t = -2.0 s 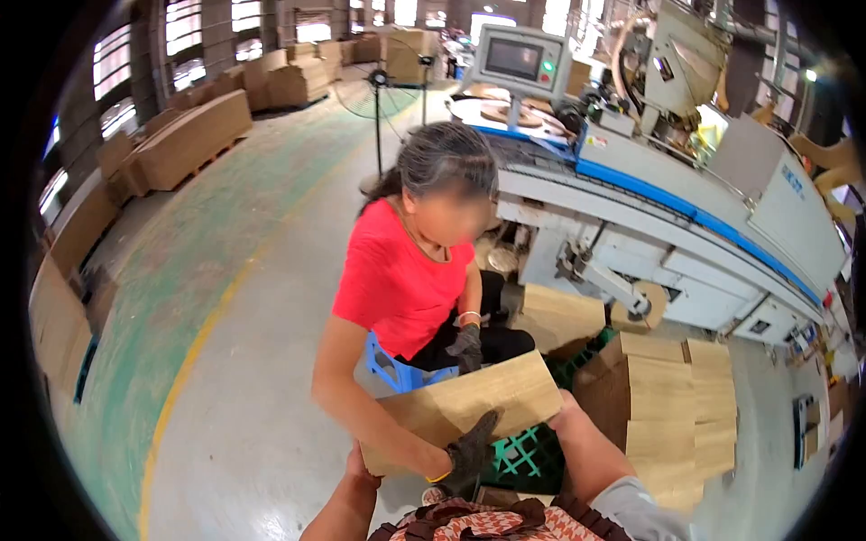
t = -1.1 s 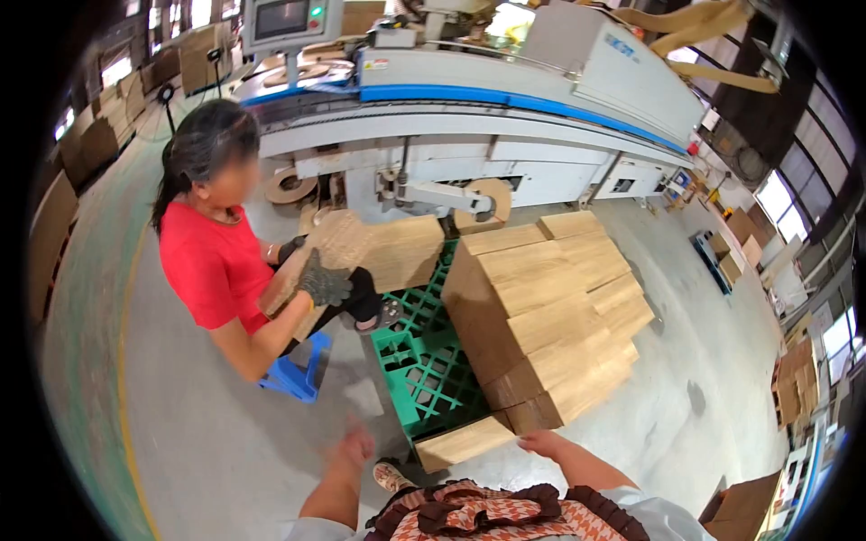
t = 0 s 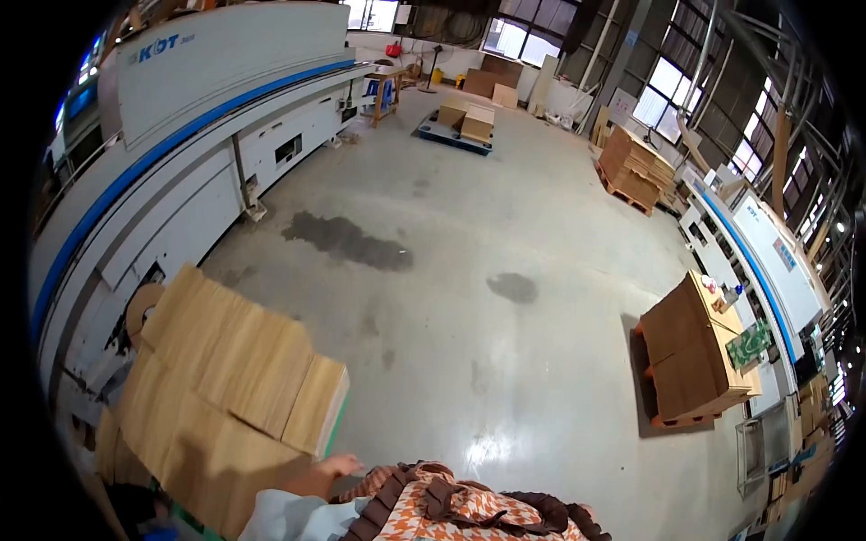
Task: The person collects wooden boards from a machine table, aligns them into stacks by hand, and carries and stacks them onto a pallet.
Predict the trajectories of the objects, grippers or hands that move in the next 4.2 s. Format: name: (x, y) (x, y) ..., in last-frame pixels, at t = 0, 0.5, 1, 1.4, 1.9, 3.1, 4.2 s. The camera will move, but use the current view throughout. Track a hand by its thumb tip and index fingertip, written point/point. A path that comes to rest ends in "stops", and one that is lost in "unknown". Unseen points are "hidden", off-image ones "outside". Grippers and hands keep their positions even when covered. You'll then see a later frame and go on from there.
left hand: (361, 468)/(353, 467) (423, 299)/(419, 297) (361, 287)/(355, 292) (402, 152)/(396, 155) (377, 156)/(373, 161) (377, 110)/(376, 113) (381, 72)/(377, 71)
right hand: (564, 509)/(566, 509) (513, 341)/(513, 344) (478, 230)/(477, 231) (491, 202)/(490, 208) (443, 147)/(445, 150) (414, 98)/(415, 101) (409, 77)/(409, 78)

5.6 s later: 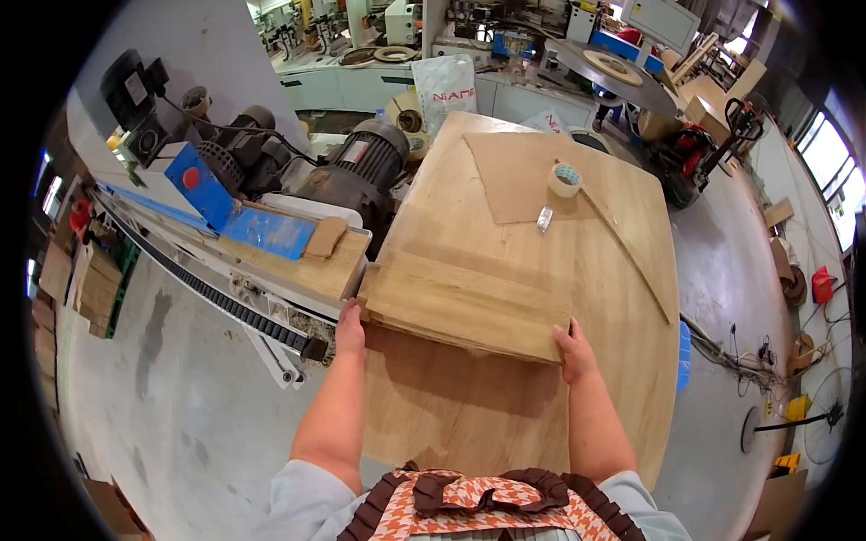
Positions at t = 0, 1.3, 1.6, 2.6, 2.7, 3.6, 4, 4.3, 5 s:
stack of light wooden boards: (464, 311) (460, 312) (469, 314) (474, 319) (473, 322) (441, 449) (394, 454) (404, 450) (444, 457)
left hand: (353, 306)/(357, 299) (337, 288)/(346, 295) (379, 295)/(387, 308) (384, 305)/(385, 300) (385, 310)/(387, 306) (346, 459)/(344, 440) (304, 465)/(313, 452) (318, 482)/(321, 460) (345, 450)/(357, 439)
right hand: (559, 328)/(564, 315) (552, 335)/(557, 320) (551, 335)/(558, 319) (556, 328)/(554, 322) (557, 331)/(556, 324) (530, 456)/(537, 426) (483, 462)/(487, 425) (493, 439)/(498, 399) (527, 467)/(541, 412)

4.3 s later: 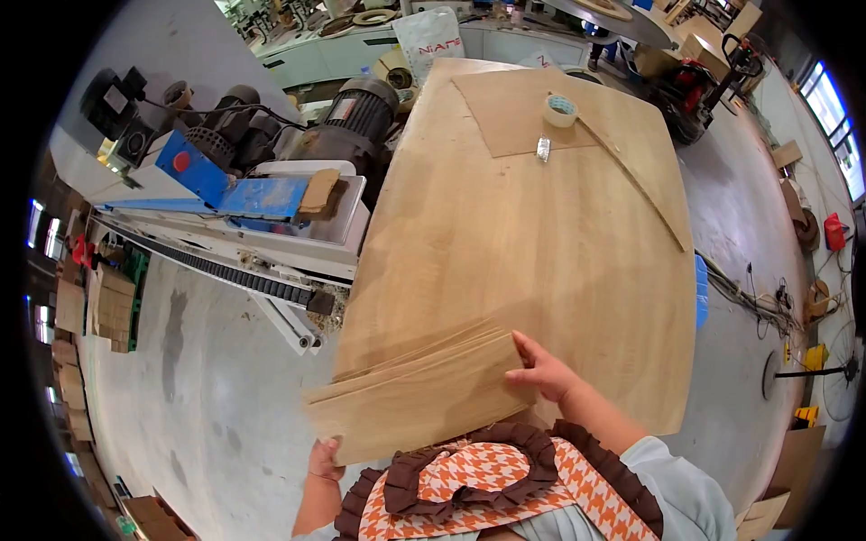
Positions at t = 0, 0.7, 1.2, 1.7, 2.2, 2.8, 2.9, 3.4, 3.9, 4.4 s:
stack of light wooden boards: (419, 398) (459, 401) (452, 393) (453, 385) (500, 390) (468, 519) outside outside outside outside
left hand: (336, 442)/(339, 420) (357, 403)/(370, 391) (371, 430)/(365, 392) (373, 428)/(370, 401) (366, 388)/(386, 356) (450, 420)/(468, 411) (460, 474)/(474, 460) (436, 533)/(443, 517) (386, 525)/(391, 517) outside
right hand: (510, 377)/(513, 334) (549, 406)/(559, 345) (544, 397)/(543, 345) (542, 394)/(536, 355) (584, 482)/(630, 425) outside outside outside outside outside

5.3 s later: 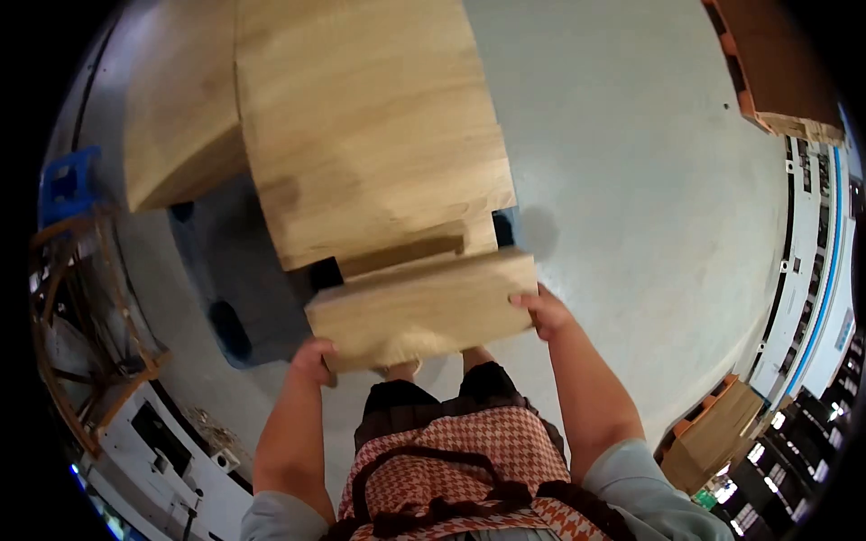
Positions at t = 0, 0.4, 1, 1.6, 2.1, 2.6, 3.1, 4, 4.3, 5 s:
stack of light wooden boards: (422, 310) (420, 269) (419, 272) (425, 269) (427, 260) (419, 265) (410, 251) stops
left hand: (332, 348)/(342, 329) (342, 283)/(342, 274) (337, 283)/(336, 273) (311, 262)/(325, 258) (318, 256)/(330, 260) (300, 266)/(316, 268) (317, 455)/(311, 439) (588, 448)/(559, 430) (603, 454)/(587, 431) (504, 535)/(497, 515)
right hand: (516, 300)/(509, 282) (489, 245)/(492, 235) (485, 233)/(483, 232) (481, 233)/(480, 221) (488, 236)/(488, 218) (484, 236)/(488, 215) (523, 405)/(534, 400) (633, 390)/(619, 374) (630, 393)/(616, 376) (589, 411)/(581, 390)

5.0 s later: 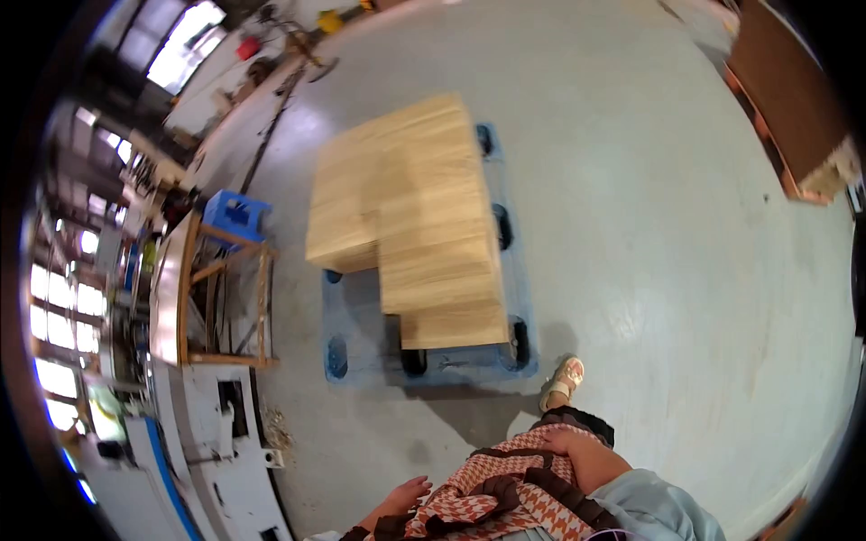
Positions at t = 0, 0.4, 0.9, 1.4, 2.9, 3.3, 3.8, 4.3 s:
single light wooden board: hidden hidden (153, 430) (153, 430) (150, 419) (162, 477) (189, 537) outside
left hand: (425, 501)/(429, 483) outside outside (321, 525)/(321, 521) (174, 442)/(177, 439) (198, 485)/(196, 489) (205, 539)/(205, 540) outside
right hand: (537, 452)/(541, 440) (437, 463)/(452, 449) (345, 460)/(357, 451) (277, 424)/(283, 415) (159, 408)/(164, 411) (164, 466)/(165, 469) (194, 520)/(195, 521) outside

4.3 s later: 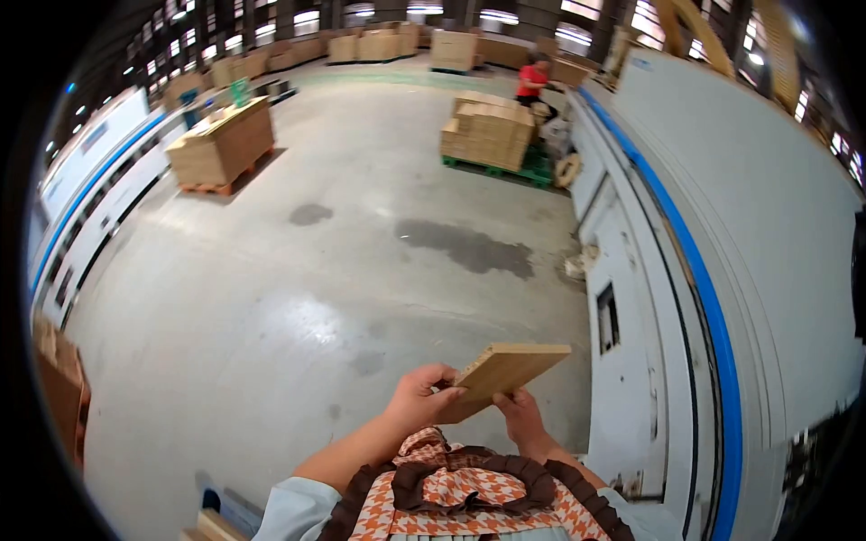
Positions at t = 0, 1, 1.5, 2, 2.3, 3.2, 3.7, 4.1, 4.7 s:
single light wooden board: (498, 377) (323, 489) (325, 480) (338, 462) (328, 460) (565, 503) outside hidden hidden
left hand: (459, 392)/(457, 381) (326, 491)/(318, 479) (287, 492)/(286, 487) (288, 492)/(291, 488) (291, 496)/(290, 490) outside/(498, 516) outside outside outside
right hand: (495, 396)/(492, 384) (368, 463)/(356, 449) (360, 463)/(350, 443) (371, 442)/(360, 422) (370, 447)/(364, 431) (595, 489)/(593, 477) outside unknown

